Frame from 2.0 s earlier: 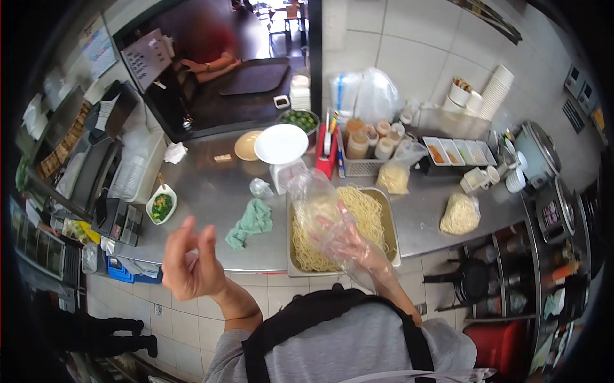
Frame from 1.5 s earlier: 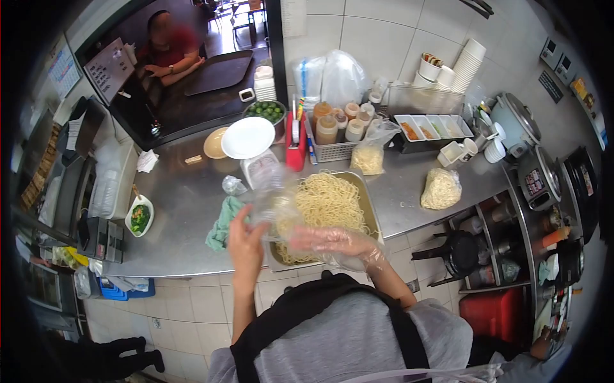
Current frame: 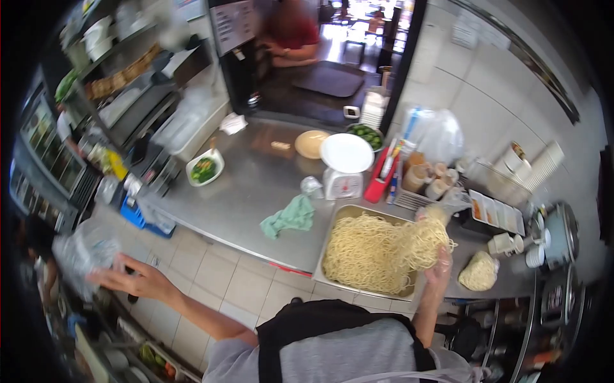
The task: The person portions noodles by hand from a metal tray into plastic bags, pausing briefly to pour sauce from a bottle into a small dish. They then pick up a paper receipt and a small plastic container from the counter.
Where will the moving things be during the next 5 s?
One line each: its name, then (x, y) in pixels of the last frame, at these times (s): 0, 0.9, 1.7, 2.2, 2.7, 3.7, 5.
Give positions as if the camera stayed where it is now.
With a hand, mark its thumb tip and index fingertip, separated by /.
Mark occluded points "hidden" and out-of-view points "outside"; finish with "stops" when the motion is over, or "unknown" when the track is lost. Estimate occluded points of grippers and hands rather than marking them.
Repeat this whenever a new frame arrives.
clear plastic bag: (86, 257) (348, 263) (357, 216) (361, 188) (345, 197) (362, 235) (372, 205)
bunch of yellow noodles: (422, 243) (471, 167) (415, 207) (383, 227) (362, 210) (363, 243) (372, 221)
left hand: (119, 254)/(93, 265) (304, 285)/(325, 236) unknown
right hand: (441, 247)/(430, 229) (528, 95)/(519, 80) unknown

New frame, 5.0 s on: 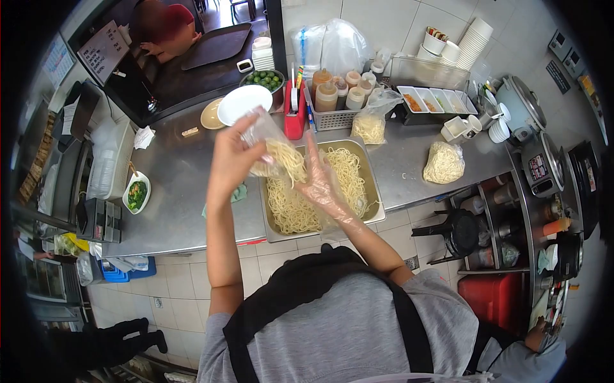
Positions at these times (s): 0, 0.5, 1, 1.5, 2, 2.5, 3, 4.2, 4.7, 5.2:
clear plastic bag: (267, 144) (251, 103) (240, 97) (274, 164) (287, 165) (255, 160) (270, 171) (270, 161) (278, 162) (271, 167)
bunch of yellow noodles: (281, 159) (281, 132) (281, 129) (291, 128) (296, 160) (270, 153) (276, 177) (277, 141) (280, 168) (274, 173)
left hand: (264, 145)/(263, 114) (255, 79)/(250, 48) (254, 73)/(247, 38) (286, 157)/(284, 134) (283, 172)/(290, 134) (266, 156)/(264, 115) (277, 167)/(282, 126) (263, 144)/(258, 110) (274, 151)/(270, 116) (267, 163)/(262, 129)
right hand: (287, 187)/(307, 143) (306, 200)/(307, 158) (341, 187)/(346, 176) (297, 106)/(288, 92) (292, 175)/(292, 161) (277, 172)/(285, 131) (287, 160)/(285, 152) (297, 66)/(286, 62) (294, 150)/(291, 108) (286, 94)/(279, 73)

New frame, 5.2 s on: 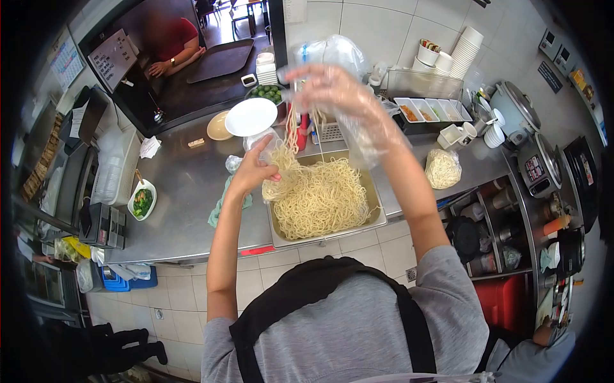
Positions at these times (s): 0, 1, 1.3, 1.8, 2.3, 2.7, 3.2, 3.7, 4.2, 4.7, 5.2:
left hand: (274, 168)/(270, 137) (263, 166)/(255, 138) (267, 153)/(259, 117) (265, 189)/(266, 158) (276, 169)/(271, 136) (273, 162)/(266, 131) (279, 164)/(279, 132) (280, 162)/(280, 142) (268, 169)/(278, 152) (271, 158)/(273, 129) (281, 163)/(282, 136)
right hand: (297, 101)/(289, 83) outside (321, 145)/(315, 130) (292, 167)/(292, 166) outside/(270, 9) (378, 21)/(367, 25) (289, 183)/(294, 160) (279, 176)/(279, 174) (294, 152)/(289, 141) (287, 104)/(290, 103) outside

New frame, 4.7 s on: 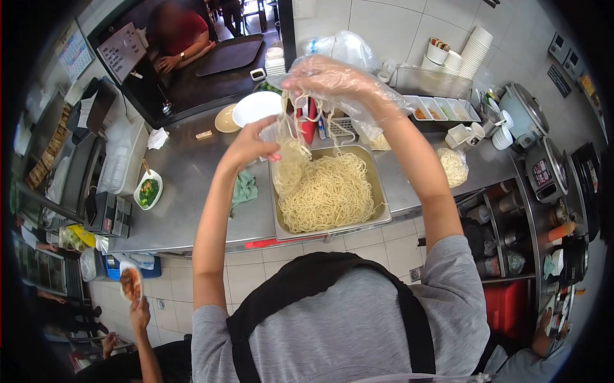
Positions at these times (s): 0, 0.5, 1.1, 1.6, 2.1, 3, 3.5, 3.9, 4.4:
clear plastic bag: (289, 161) (295, 165) (282, 163) (278, 157) (288, 166) (274, 139) (278, 153) (286, 157) (282, 154)
bunch of yellow noodles: (290, 169) (296, 171) (285, 170) (280, 165) (289, 172) (276, 149) (279, 162) (287, 166) (282, 163)
left hand: (276, 149)/(279, 121) (286, 155)/(288, 128) (274, 144)/(274, 120) (267, 142)/(266, 115) (275, 151)/(275, 122) (261, 118)/(258, 86) (268, 141)/(263, 110) (275, 142)/(270, 114) (272, 140)/(270, 108)
right hand: (292, 95)/(295, 95) outside outside (298, 161)/(298, 141) (288, 17)/(278, 27) (321, 109)/(312, 113) outside outside (304, 146)/(293, 108)

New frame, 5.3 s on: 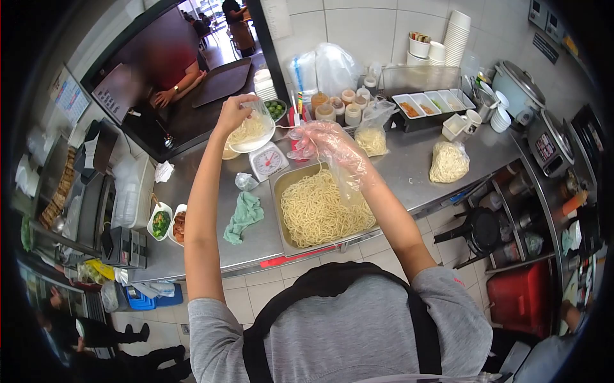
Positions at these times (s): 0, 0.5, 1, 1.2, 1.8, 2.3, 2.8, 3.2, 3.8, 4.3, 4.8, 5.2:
clear plastic bag: (251, 124) (261, 131) (271, 154) (290, 172) (282, 169) (295, 174) (272, 164) (236, 121) (268, 132) (259, 132) (296, 184) (285, 184)
bunch of yellow noodles: (249, 129) (259, 135) (273, 164) (292, 182) (283, 175) (295, 182) (274, 173) (237, 132) (266, 137) (261, 140) (297, 193) (287, 192)
left hand: (248, 111)/(257, 100) (260, 123)/(268, 111) (251, 134)/(253, 109) (266, 154)/(270, 128) (263, 156)/(265, 130) (271, 159)/(276, 134) (255, 143)/(261, 121) (219, 90)/(230, 82) (267, 124)/(273, 117) (233, 117)/(234, 94) (282, 176)/(286, 150) (272, 175)/(273, 149)
right hand: (308, 132)/(299, 132) (318, 140)/(311, 143) (275, 136)/(272, 127) (277, 156)/(279, 153) (264, 18)/(259, 24) outside (283, 167)/(285, 140) (278, 115)/(281, 128) (299, 156)/(303, 163) (302, 149)/(299, 158) (293, 50)/(276, 56) (330, 110)/(325, 116)

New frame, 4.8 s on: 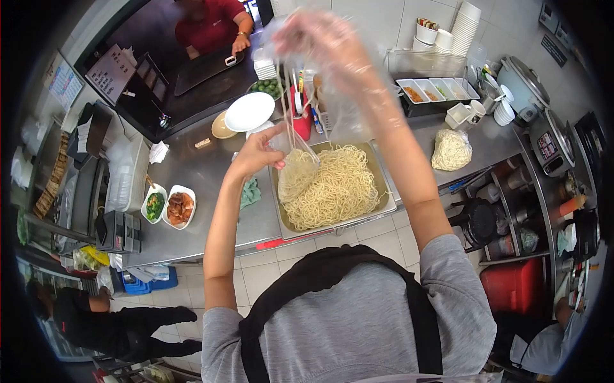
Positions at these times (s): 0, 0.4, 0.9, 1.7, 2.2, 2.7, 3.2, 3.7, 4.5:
clear plastic bag: (296, 165) (286, 164) (291, 171) (293, 168) (240, 101) (253, 107) (258, 106) (300, 131) (290, 131)
bunch of yellow noodles: (297, 173) (287, 172) (291, 184) (294, 175) (241, 111) (250, 112) (256, 112) (302, 141) (287, 141)
left hand: (282, 156)/(287, 128) (272, 155)/(274, 127) (291, 165)/(291, 131) (282, 157)/(286, 128) (217, 72)/(225, 53) (253, 91)/(261, 76) (259, 93)/(263, 73) (263, 107)/(270, 78) (281, 109)/(287, 83)
right hand: (305, 20)/(284, 26) (339, 87)/(332, 93) (295, 166)/(300, 160) (283, 52)/(285, 68) (323, 113)/(322, 118) (332, 168)/(330, 148) (324, 147)/(322, 133) (286, 113)/(287, 104) (330, 165)/(327, 148)

